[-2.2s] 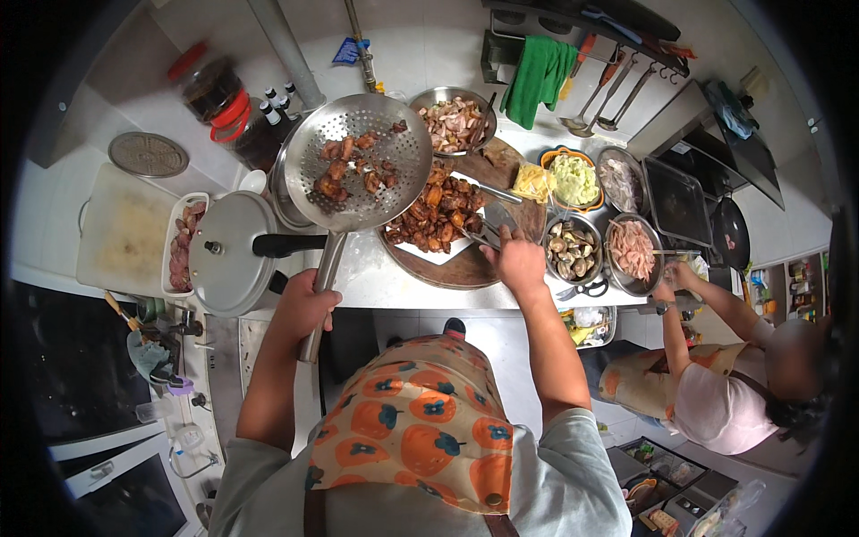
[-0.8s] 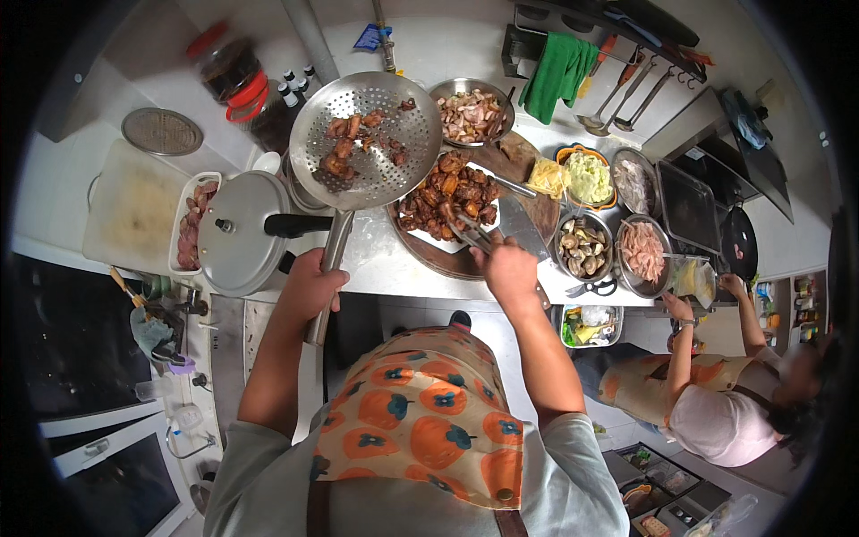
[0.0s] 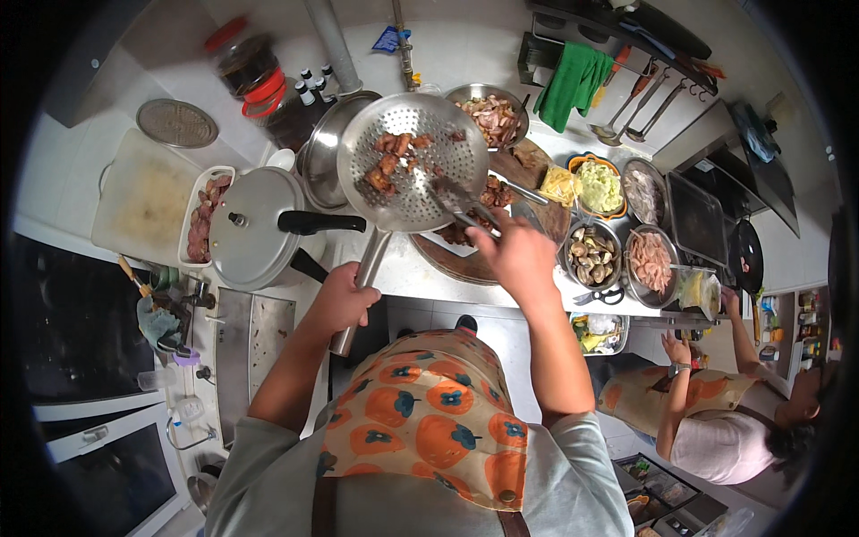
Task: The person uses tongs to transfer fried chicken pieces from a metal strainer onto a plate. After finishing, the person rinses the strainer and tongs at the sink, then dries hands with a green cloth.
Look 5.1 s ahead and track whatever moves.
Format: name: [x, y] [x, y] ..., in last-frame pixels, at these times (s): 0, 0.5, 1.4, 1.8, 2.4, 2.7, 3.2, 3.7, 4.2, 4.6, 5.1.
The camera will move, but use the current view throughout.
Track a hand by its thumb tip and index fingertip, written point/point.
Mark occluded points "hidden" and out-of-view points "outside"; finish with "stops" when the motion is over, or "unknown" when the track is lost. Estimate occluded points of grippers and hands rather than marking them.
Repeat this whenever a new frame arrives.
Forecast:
perforated metal strainer: [412, 162] [430, 175] [396, 148] [399, 147] [422, 167] [443, 183] [434, 181] [417, 171] [374, 143] [397, 157] [424, 170]
metal tongs with red grips: [463, 208] [465, 201] [480, 238] [479, 235] [464, 192] [452, 176] [482, 181] [507, 158] [499, 195] [516, 175] [474, 181]
left hand: [376, 293]/[372, 286] [392, 302]/[386, 296] [353, 280]/[354, 270] [355, 277]/[355, 267] [383, 294]/[378, 290] [400, 309]/[393, 303] [397, 310]/[390, 303] [384, 301]/[380, 296] [348, 279]/[343, 278] [368, 291]/[363, 287] [386, 299]/[383, 292]
right hand: [476, 234]/[498, 216] [473, 220]/[495, 209] [476, 244]/[499, 240] [477, 244]/[496, 247] [472, 214]/[500, 209] [453, 193]/[482, 197] [467, 195]/[494, 209] [509, 175]/[527, 184] [492, 208]/[512, 218] [512, 196]/[534, 209] [479, 199]/[505, 201]

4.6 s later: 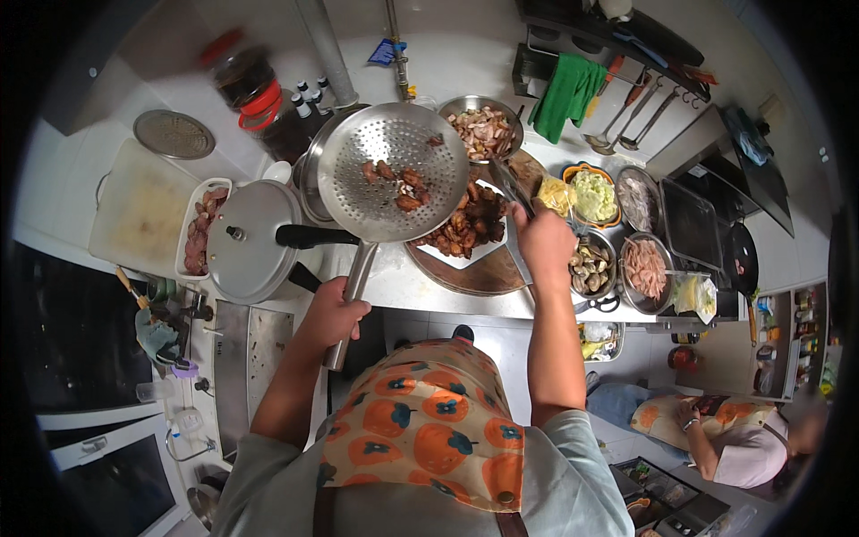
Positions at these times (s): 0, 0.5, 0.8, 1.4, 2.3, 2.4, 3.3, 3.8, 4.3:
perforated metal strainer: [393, 172] [420, 184] [384, 170] [391, 170] [421, 188] [413, 185] [391, 176] [427, 197] [360, 162]
metal tongs with red grips: [511, 188] [470, 194] [525, 207] [520, 239] [458, 229] [461, 220] [512, 212] [437, 201] [485, 194]
fried chicken piece: [407, 203] [407, 203] [407, 203] [407, 203] [432, 221] [432, 212] hidden hidden hidden
left hand: [366, 305]/[362, 301] [384, 313]/[381, 305] [360, 302]/[355, 299] [363, 304]/[358, 302] [384, 315]/[379, 308] [380, 313]/[375, 306] [367, 308]/[362, 304] [391, 324]/[384, 318] [341, 300]/[335, 297]
right hand: [507, 209]/[529, 221] [475, 213]/[500, 214] [525, 222]/[541, 229] [508, 255]/[526, 253] [459, 249]/[483, 243] [471, 239]/[492, 231] [511, 237]/[533, 229] [443, 216]/[469, 218] [489, 208]/[512, 213]

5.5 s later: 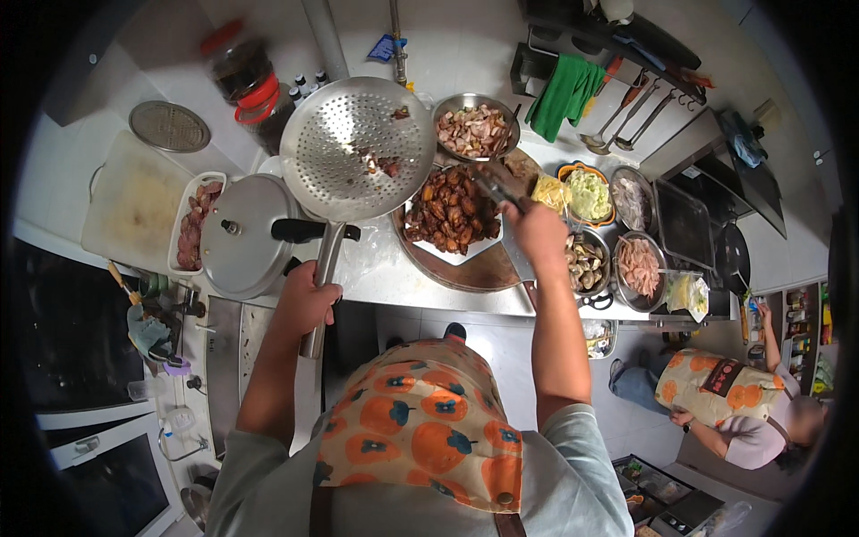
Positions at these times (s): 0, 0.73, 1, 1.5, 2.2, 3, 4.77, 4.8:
perforated metal strainer: [358, 149] [382, 165] [398, 169] [388, 170] [388, 168] [398, 179] stops
metal tongs with red grips: [499, 189] [505, 182] [453, 202] [494, 189] [512, 200] [489, 184] [471, 175] [471, 176]
small dark fried chicken piece: [400, 113] [400, 113] [400, 113] [400, 113] [400, 113] [400, 113] [443, 152] [443, 154]
fried chicken piece: [389, 166] [389, 166] [418, 187] [450, 163] hidden hidden hidden hidden
left hand: [338, 288]/[332, 284] [358, 300]/[354, 295] [370, 302]/[365, 296] [365, 301]/[360, 295] [361, 301]/[358, 294] [370, 310]/[363, 306] stops
right hand: [503, 205]/[521, 212] [510, 196]/[527, 205] [468, 221]/[490, 206] [501, 213]/[521, 203] [513, 220]/[528, 220] [495, 203]/[513, 201] [476, 193]/[496, 176] [476, 195]/[495, 176]

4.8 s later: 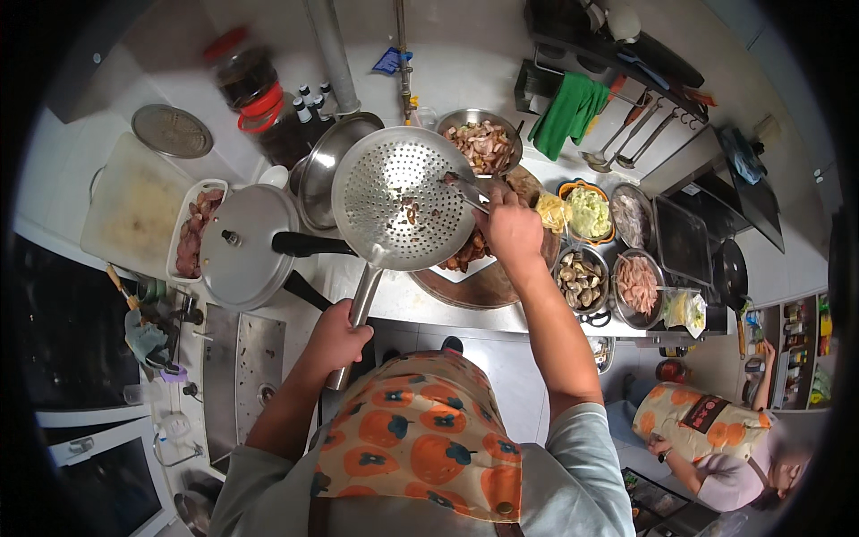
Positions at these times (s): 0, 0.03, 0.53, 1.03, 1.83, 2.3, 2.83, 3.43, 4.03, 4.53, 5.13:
perforated metal strainer: [404, 199] [405, 200] [404, 199] [397, 187] [373, 179] [385, 177] [421, 167] [407, 170] [428, 192] [437, 205] [267, 272]
metal tongs with red grips: [474, 193] [473, 194] [473, 202] [504, 295] [475, 278] [573, 292] [530, 198] [491, 189] [444, 171] [424, 184] [357, 319]
left hand: [367, 329]/[361, 323] [368, 330]/[362, 324] [374, 330]/[365, 326] [372, 320]/[366, 314] [350, 318]/[343, 312] [358, 320]/[349, 314] [376, 310]/[365, 297] [379, 316]/[368, 309] [415, 339]/[401, 331] [432, 350]/[417, 344] [344, 437]/[331, 418]
right hand: [478, 212]/[498, 195] [478, 213]/[497, 195] [482, 219]/[502, 204] [511, 310]/[527, 299] [469, 298]/[485, 290] [538, 320]/[537, 284] [519, 237]/[511, 237] [493, 214]/[515, 201] [462, 200]/[478, 182] [447, 205]/[454, 184] [414, 534]/[340, 469]

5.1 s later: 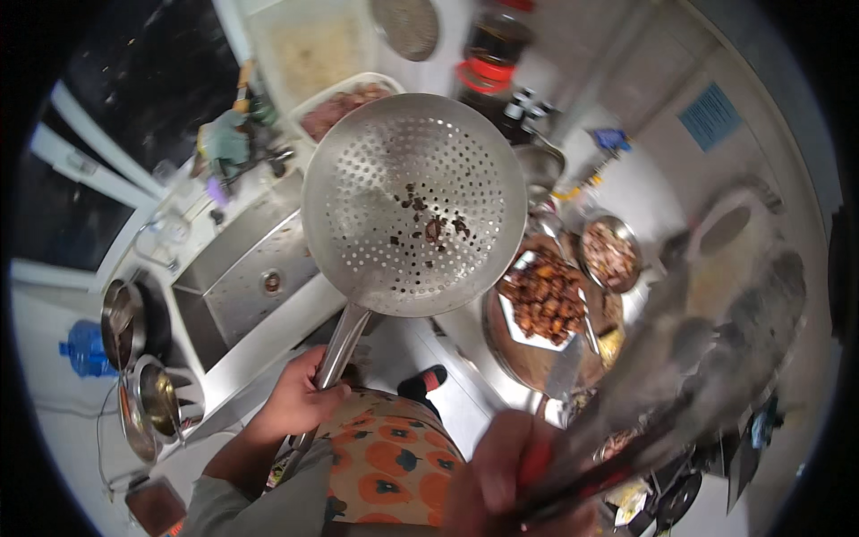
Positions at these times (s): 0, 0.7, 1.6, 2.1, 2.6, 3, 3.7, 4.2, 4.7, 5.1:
perforated metal strainer: [413, 204] [201, 274] [221, 290] [213, 294] [186, 282] [182, 296] [185, 279] [224, 249] [288, 284] [235, 333]
metal tongs with red grips: [671, 369] [308, 333] [346, 329] [350, 335] [224, 305] [259, 274] [277, 320] [401, 387] [444, 417] [350, 409]
left hand: [348, 389]/[351, 364] [216, 381]/[200, 364] [227, 351]/[217, 348] [226, 369]/[233, 375] [218, 390]/[222, 391] [223, 386]/[227, 387] [224, 401]/[226, 394] [262, 397]/[271, 392] [339, 441]/[340, 432] [329, 459]/[327, 450]
right hand: outside/[513, 467] [302, 377]/[309, 360] [335, 372]/[344, 354] [333, 374]/[345, 357] [241, 333]/[255, 311] [270, 290]/[288, 279] [260, 341]/[268, 337] [372, 419]/[393, 401] [406, 446]/[414, 435] [344, 441]/[353, 421]

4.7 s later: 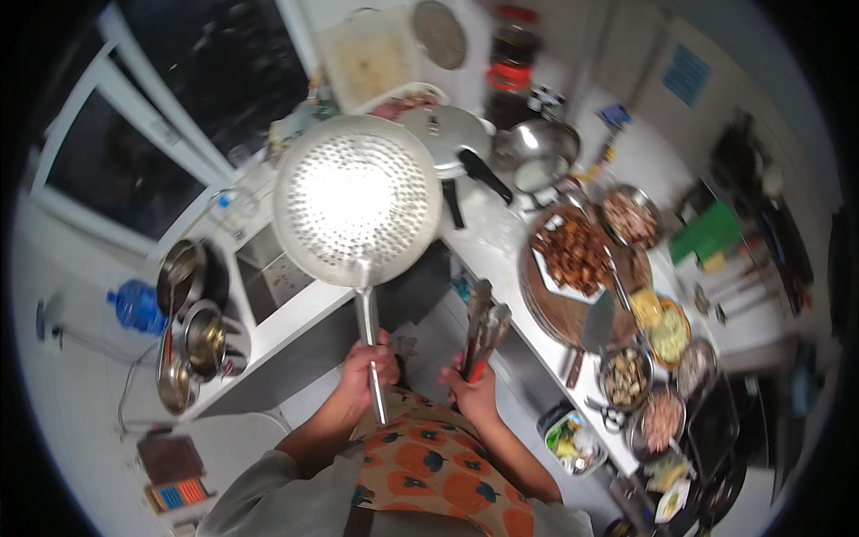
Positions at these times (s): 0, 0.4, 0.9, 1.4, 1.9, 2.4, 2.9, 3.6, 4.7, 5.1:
perforated metal strainer: [357, 199] [305, 239] [222, 249] [223, 252] [244, 245] [261, 255] [302, 232] [326, 224] [330, 228] [334, 237]
metal tongs with red grips: [482, 336] [400, 321] [389, 290] [408, 237] [400, 241] [393, 238] [398, 243] stops
bamboo pot brush: [317, 81] [317, 81] [317, 81] [317, 81] [317, 81] [317, 81] [317, 81] [317, 81] [315, 104] [258, 71]
left hand: [380, 350]/[383, 343] [368, 370]/[367, 361] [271, 346]/[272, 339] [247, 345]/[252, 340] [265, 326]/[271, 324] [272, 314]/[274, 318] [297, 274]/[301, 276] [322, 268]/[324, 271] [314, 275]/[324, 282] [314, 299]/[313, 308]
right hand: [444, 371]/[453, 362] [384, 363]/[396, 342] [383, 319]/[403, 307] [419, 259]/[431, 236] [412, 259]/[417, 248] [393, 256]/[389, 245] [360, 145]/[370, 149] [355, 204]/[353, 204] [317, 90]/[319, 89] [282, 64]/[279, 58]

